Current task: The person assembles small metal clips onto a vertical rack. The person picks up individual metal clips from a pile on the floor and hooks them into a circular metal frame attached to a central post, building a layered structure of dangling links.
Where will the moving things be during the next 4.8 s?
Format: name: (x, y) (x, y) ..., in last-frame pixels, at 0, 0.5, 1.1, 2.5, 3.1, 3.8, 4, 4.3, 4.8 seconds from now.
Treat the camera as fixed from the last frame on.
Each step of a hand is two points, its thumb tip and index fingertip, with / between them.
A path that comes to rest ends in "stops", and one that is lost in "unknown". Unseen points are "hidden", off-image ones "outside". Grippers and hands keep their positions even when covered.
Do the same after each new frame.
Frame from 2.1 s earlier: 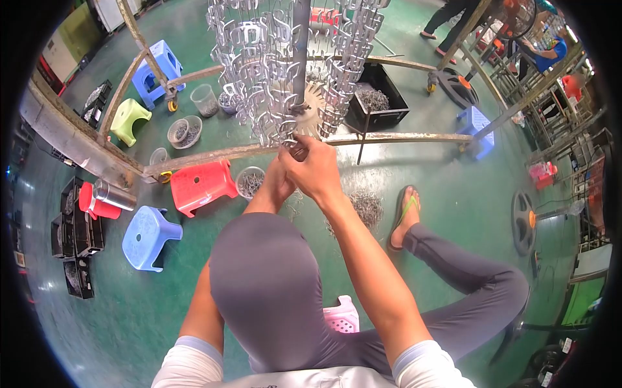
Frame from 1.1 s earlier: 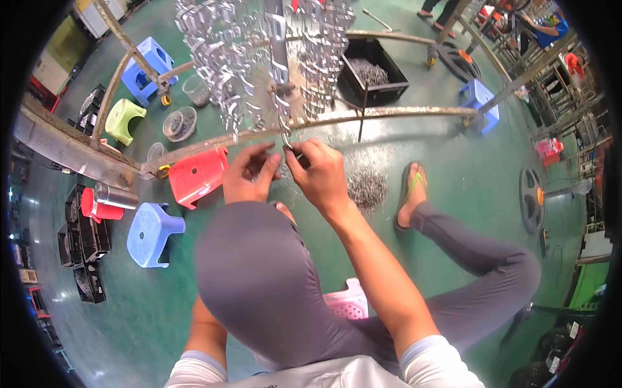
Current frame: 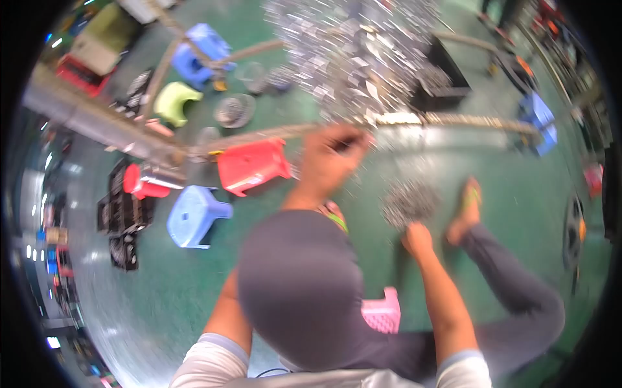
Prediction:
chain of silver buckles: (367, 102) (362, 89) (358, 102) (363, 100) hidden hidden hidden hidden hidden
left hand: (370, 140)/(365, 139) (364, 148)/(358, 144) (365, 153)/(364, 148) (365, 170)/(361, 156) (369, 172)/(364, 162) (315, 227)/(317, 210) (309, 239)/(309, 217) (331, 208)/(334, 190) (349, 197)/(358, 182)
right hand: (409, 236)/(410, 235) (402, 228)/(409, 222) (381, 169)/(386, 159) (372, 154)/(377, 152) (372, 151)/(379, 150) (382, 157)/(392, 160) (379, 160)/(387, 162) (377, 162)/(388, 164) (373, 165)/(380, 169)

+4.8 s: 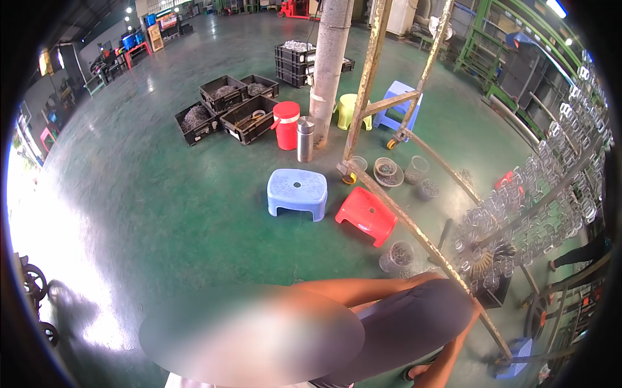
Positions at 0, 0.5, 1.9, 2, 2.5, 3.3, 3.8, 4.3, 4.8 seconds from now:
round rack of dangling metal clips: (535, 199) (535, 199) (495, 235) (494, 236) (493, 242) (488, 269) stops
left hand: (443, 297)/(446, 294) (438, 302)/(440, 298) (461, 259)/(459, 265) (461, 259)/(460, 265) (461, 263)/(461, 269) (463, 287)/(464, 279) (463, 292)/(464, 284) stops
right hand: (461, 293)/(458, 297) (457, 290)/(458, 293) (474, 274)/(474, 278) (473, 276)/(473, 279) (470, 277)/(469, 280) (460, 291)/(459, 294) (459, 293)/(458, 295) (418, 329)/(418, 333) (397, 354)/(393, 357)

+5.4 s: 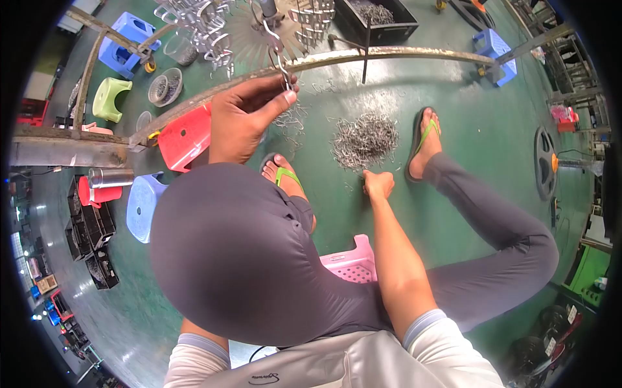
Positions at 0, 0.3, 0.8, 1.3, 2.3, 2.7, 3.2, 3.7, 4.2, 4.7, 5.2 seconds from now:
round rack of dangling metal clips: (255, 19) (255, 19) (255, 19) (255, 19) (255, 19) (255, 19) outside outside (257, 42) stops
chain of silver buckles: (276, 47) (273, 52) (274, 55) (271, 42) (302, 34) (298, 8) outside hidden hidden hidden hidden
chain of silver buckles: hidden hidden hidden hidden hidden hidden hidden hidden (305, 43) (298, 51) (313, 63)
small wire hook: hidden hidden (367, 180) (342, 105) (301, 95) (290, 63) hidden hidden hidden hidden hidden
left hand: (291, 97)/(290, 79) (290, 97)/(289, 80) (291, 99)/(289, 82) (288, 96)/(287, 80) (297, 103)/(295, 94) (294, 71)/(289, 70) (273, 35)/(286, 38) (280, 44)/(293, 41) (305, 83)/(300, 76) (308, 81)/(303, 73) (321, 95)/(318, 84)
right hand: (367, 171)/(372, 179) (374, 149)/(379, 155) (371, 177)/(372, 184) (341, 110)/(346, 107) (308, 98)/(308, 85) (293, 55)/(299, 52) (302, 32)/(308, 32) (306, 39)/(314, 41) (314, 79)/(319, 78) (310, 96)/(307, 89) (351, 78)/(347, 70)

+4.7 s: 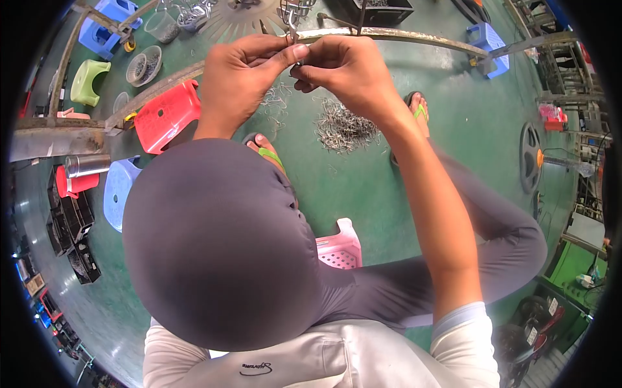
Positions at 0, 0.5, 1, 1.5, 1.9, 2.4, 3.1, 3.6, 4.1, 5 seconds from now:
round rack of dangling metal clips: (243, 10) (243, 10) (243, 10) (243, 10) (243, 10) (243, 10) (243, 10) (243, 10) (243, 10) outside
chain of silver buckles: (292, 21) (307, 34) (303, 34) (294, 22) (291, 9) (289, 6) (316, 6) outside outside outside
small wire hook: hidden hidden hidden (368, 146) (370, 107) (306, 75) (304, 71) (284, 46) hidden hidden
left hand: (301, 53)/(295, 45) (315, 68)/(311, 58) (310, 68)/(308, 59) (304, 63)/(299, 61) (303, 64)/(299, 56) (298, 65)/(297, 53) (297, 85)/(297, 72) (287, 60)/(284, 54) (283, 35)/(290, 36) (271, 15)/(282, 16)
right hand: (301, 70)/(298, 63) (348, 54)/(343, 45) (367, 145)/(369, 144) (368, 148)/(372, 151) (370, 110)/(370, 107) (312, 86)/(316, 74) (312, 71)/(318, 68) (288, 35)/(298, 39) (296, 12)/(304, 9) (304, 16)/(312, 19)

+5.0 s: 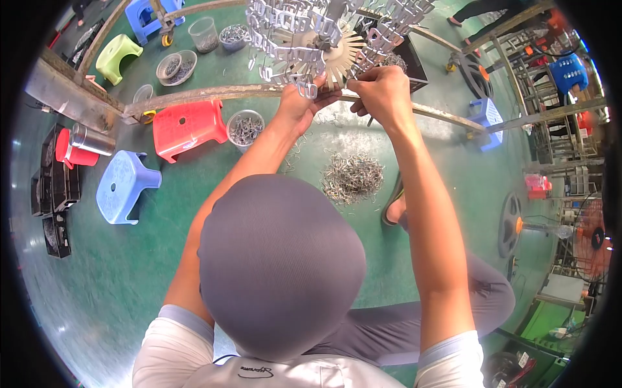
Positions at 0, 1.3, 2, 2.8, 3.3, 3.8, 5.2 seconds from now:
round rack of dangling metal clips: (330, 31) outside (325, 28) stops
chain of silver buckles: hidden hidden hidden (298, 59) (351, 75) (348, 79) (336, 70)
left hand: (323, 71)/(329, 74) (321, 79)/(330, 84) (300, 97)/(315, 103) (289, 113)/(283, 112) (348, 110)/(344, 102) (347, 110)/(345, 102) (334, 115)/(329, 105)
right hand: (352, 83)/(356, 86) (381, 65)/(385, 67) (348, 102)/(356, 87) (304, 122)/(310, 127) (352, 190)/(353, 187) (342, 201)/(343, 195) (324, 187)/(330, 188)

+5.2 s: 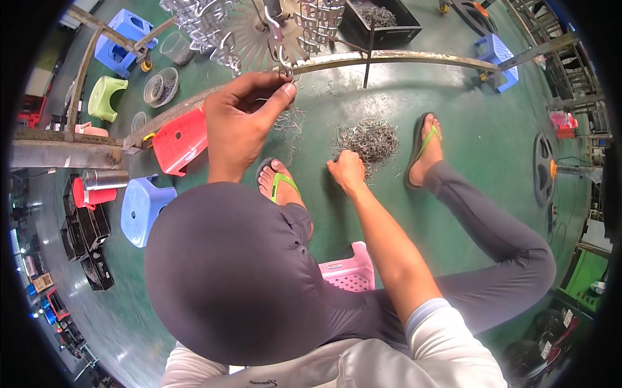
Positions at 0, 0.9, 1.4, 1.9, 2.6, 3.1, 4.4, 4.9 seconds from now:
round rack of dangling metal clips: (262, 21) (262, 21) (262, 21) (262, 21) (262, 21) outside outside outside
chain of silver buckles: (277, 41) (265, 36) (278, 35) (286, 36) outside hidden hidden hidden
small wire hook: (330, 161) (322, 96) (300, 101) (285, 92) hidden hidden hidden hidden
left hand: (291, 90)/(285, 80) (283, 90)/(280, 84) (287, 100)/(282, 93) (283, 99)/(281, 89) (274, 51)/(280, 51) (276, 37)/(289, 38) (280, 46)/(294, 47) (277, 48)/(295, 50)
right hand: (334, 163)/(341, 163) (322, 110)/(328, 98) (304, 109)/(308, 100) (289, 91)/(292, 80) (289, 40)/(298, 38) (303, 34)/(313, 32) (303, 25)/(316, 17) (301, 38)/(316, 22)

